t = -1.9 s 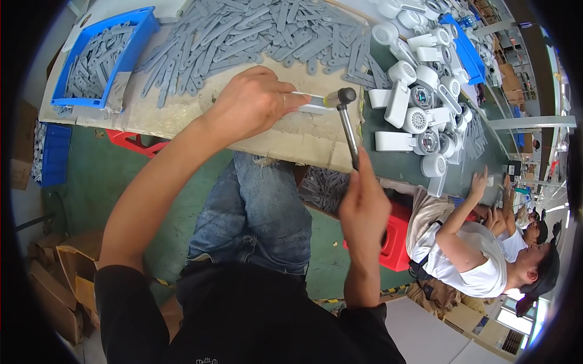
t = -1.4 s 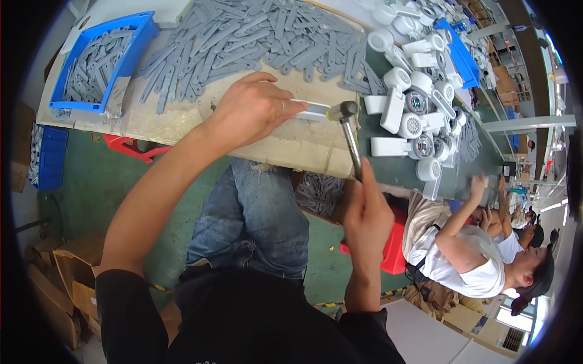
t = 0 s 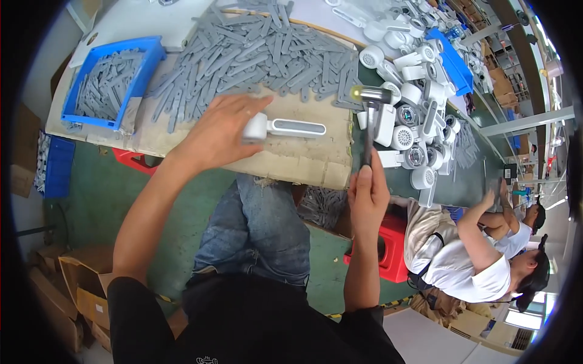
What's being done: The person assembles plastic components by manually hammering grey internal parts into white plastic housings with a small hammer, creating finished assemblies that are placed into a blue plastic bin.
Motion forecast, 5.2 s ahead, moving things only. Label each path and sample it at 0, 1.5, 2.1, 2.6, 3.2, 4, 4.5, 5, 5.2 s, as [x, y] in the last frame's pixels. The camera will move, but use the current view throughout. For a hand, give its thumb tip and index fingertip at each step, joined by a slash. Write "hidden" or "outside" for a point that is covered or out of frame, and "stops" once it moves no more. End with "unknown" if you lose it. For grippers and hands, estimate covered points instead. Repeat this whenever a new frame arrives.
small hammer: [371, 126] [341, 164] [329, 144] [324, 133] [365, 147] [323, 146] [358, 129] [325, 125] [319, 116]
white handheld fan housing: hidden hidden [294, 45] [288, 134] [278, 133] [278, 133] [285, 135] [280, 135] [286, 139]
grey plastic cover strip: hidden hidden hidden hidden hidden [288, 145] [311, 141] [294, 137] [298, 139]
left hand: [256, 140]/[273, 95] [392, 105]/[411, 108] [299, 52]/[305, 37] [280, 144]/[297, 127] [312, 84]/[320, 84] [280, 139]/[273, 131] [276, 144]/[286, 120] [280, 143]/[288, 114] [277, 141]/[286, 131]
right hand: [361, 168]/[366, 147] [327, 176]/[328, 163] [320, 168]/[322, 155] [316, 160]/[327, 141] [338, 159]/[336, 152] [299, 165]/[305, 152] [333, 151]/[332, 145] [314, 146]/[314, 141] [313, 144]/[312, 140]

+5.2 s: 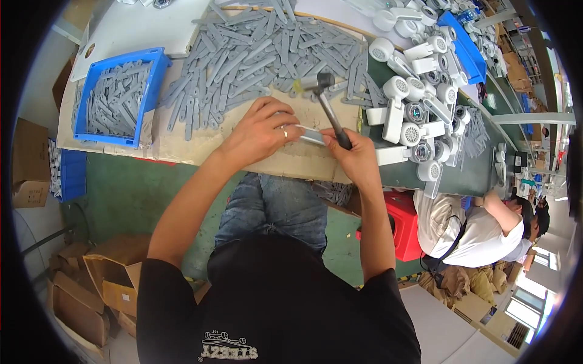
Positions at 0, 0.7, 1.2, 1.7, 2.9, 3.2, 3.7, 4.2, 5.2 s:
small hammer: [330, 111] [352, 112] [357, 161] [351, 164] [359, 158] [347, 157] [342, 155] [313, 155] [343, 134]
white handheld fan housing: [299, 134] [304, 127] [307, 126] [308, 129] [325, 131] [327, 131] [324, 132] [325, 133] outside
grey plastic cover strip: [310, 136] [319, 132] [321, 131] [321, 134] [316, 129] [315, 128] [308, 128] [312, 129] hidden
left hand: [290, 139]/[298, 130] [299, 132]/[319, 134] [299, 134]/[320, 132] [298, 133]/[320, 132] [290, 139]/[306, 127] [289, 136]/[309, 126] [292, 135]/[299, 106] [292, 140]/[291, 92] outside
right hand: [324, 140]/[324, 135] [344, 144]/[344, 133] [352, 198]/[361, 174] [355, 203]/[366, 177] [359, 202]/[369, 177] [355, 201]/[367, 175] [343, 198]/[351, 169] [329, 201]/[333, 170] [343, 159]/[344, 142]

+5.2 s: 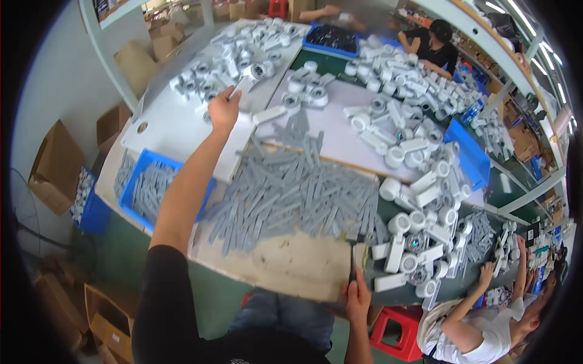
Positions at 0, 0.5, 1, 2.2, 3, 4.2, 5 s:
small hammer: [353, 261] [359, 275] [365, 273] [377, 262] [362, 273] [347, 242] [359, 275]
white handheld fan housing: [401, 194] [401, 194] [376, 207] [308, 257] [308, 257] [311, 257] [314, 257]
grey plastic cover strip: hidden hidden hidden hidden [324, 280] [321, 261] [325, 261]
left hand: [236, 91]/[229, 87] [344, 169]/[351, 154] [349, 210]/[367, 195] [340, 224]/[342, 218] [317, 276]/[319, 275] [307, 265]/[312, 260] [311, 263]/[324, 263]
right hand: [350, 282]/[353, 268] [343, 286]/[355, 269] [346, 284]/[352, 271] [352, 275]/[354, 266] [334, 287]/[335, 282] [333, 265]/[336, 256] [359, 299]/[366, 281]

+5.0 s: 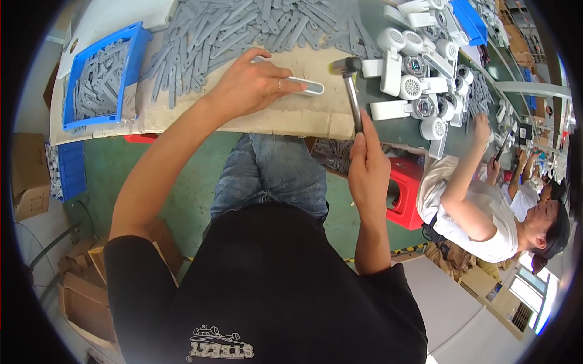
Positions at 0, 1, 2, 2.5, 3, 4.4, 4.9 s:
small hammer: [353, 100] [370, 111] [350, 121] [331, 115] [313, 120] [334, 122] [349, 114]
white handheld fan housing: [290, 82] [324, 85] [323, 96] [320, 93] [320, 94] hidden hidden
white handheld fan housing: [391, 63] [391, 63] [391, 63] [391, 63] [391, 63] [391, 63] [318, 52]
left hand: [286, 91]/[303, 88] [291, 100]/[307, 101] [286, 104]/[301, 92] [290, 104]/[284, 52] [294, 104]/[295, 63] [366, 44]/[388, 30] [291, 57]/[309, 33]
right hand: [358, 134]/[363, 110] [370, 152]/[377, 130] [356, 163]/[362, 135] [344, 163]/[349, 132] [334, 161]/[338, 134] [323, 128]/[330, 110] [328, 117]/[344, 101]

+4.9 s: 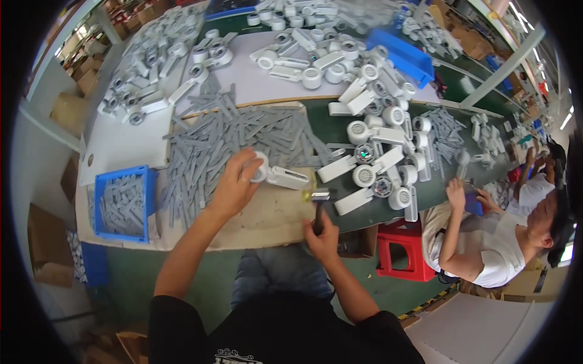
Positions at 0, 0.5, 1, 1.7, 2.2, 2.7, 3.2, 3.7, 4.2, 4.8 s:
small hammer: [319, 213] [305, 195] [338, 193] [350, 187] [348, 188] [347, 190] [323, 186] [289, 190] [303, 182] [318, 221]
white handheld fan housing: [276, 175] [261, 211] [261, 211] [263, 209] [258, 207] [265, 208] [264, 209] [266, 208] [270, 208] [273, 202]
grey plastic cover strip: hidden hidden hidden [310, 193] [312, 192] [307, 197] [286, 208] [274, 211] [277, 210] [280, 208]
left hand: [259, 183]/[263, 163] [249, 204]/[246, 188] [277, 160]/[276, 158] [275, 215]/[271, 197] [288, 219]/[291, 198] [271, 219]/[270, 214] [258, 217]/[255, 199] [260, 218]/[261, 207] [263, 218]/[271, 212] [267, 213]/[279, 208]
right hand: [301, 221]/[312, 203] [299, 216]/[305, 195] [312, 212]/[311, 198] [319, 205]/[319, 200] [321, 204]/[321, 199] [319, 207]/[319, 201] [304, 210]/[304, 206] [288, 210]/[289, 205] [289, 209]/[287, 204] [327, 251]/[328, 233]

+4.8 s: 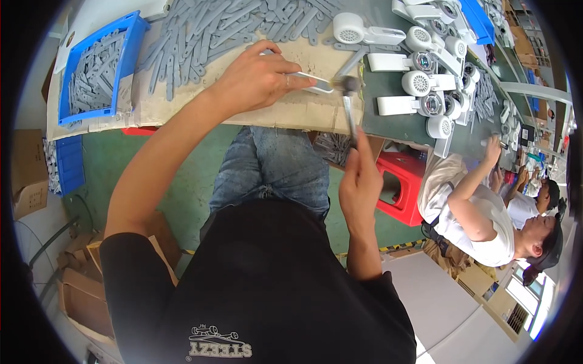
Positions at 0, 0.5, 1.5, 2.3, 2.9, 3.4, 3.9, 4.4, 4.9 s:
small hammer: [351, 115] [348, 116] [367, 114] [364, 96] [375, 100] [355, 108] [320, 108] [350, 70] [330, 94]
white handheld fan housing: [297, 78] [297, 79] [298, 82] [329, 79] [334, 80] [326, 80] [331, 80] [225, 12] outside
grey plastic cover strip: [312, 83] [312, 83] [315, 98] [314, 77] [317, 77] [305, 80] [313, 77] hidden hidden
left hand: [292, 85]/[310, 83] [289, 88]/[310, 84] [301, 86]/[316, 83] [288, 88]/[301, 69] [290, 91]/[305, 76] [291, 92]/[289, 44] [291, 95]/[286, 45] [193, 34]/[188, 18] outside
right hand: [353, 154]/[358, 133] [358, 155]/[365, 129] [366, 151]/[371, 128] [368, 145]/[375, 120] [362, 145]/[371, 119] [351, 151]/[360, 120] [338, 144]/[339, 117] [352, 105]/[351, 88] [336, 118]/[334, 104]

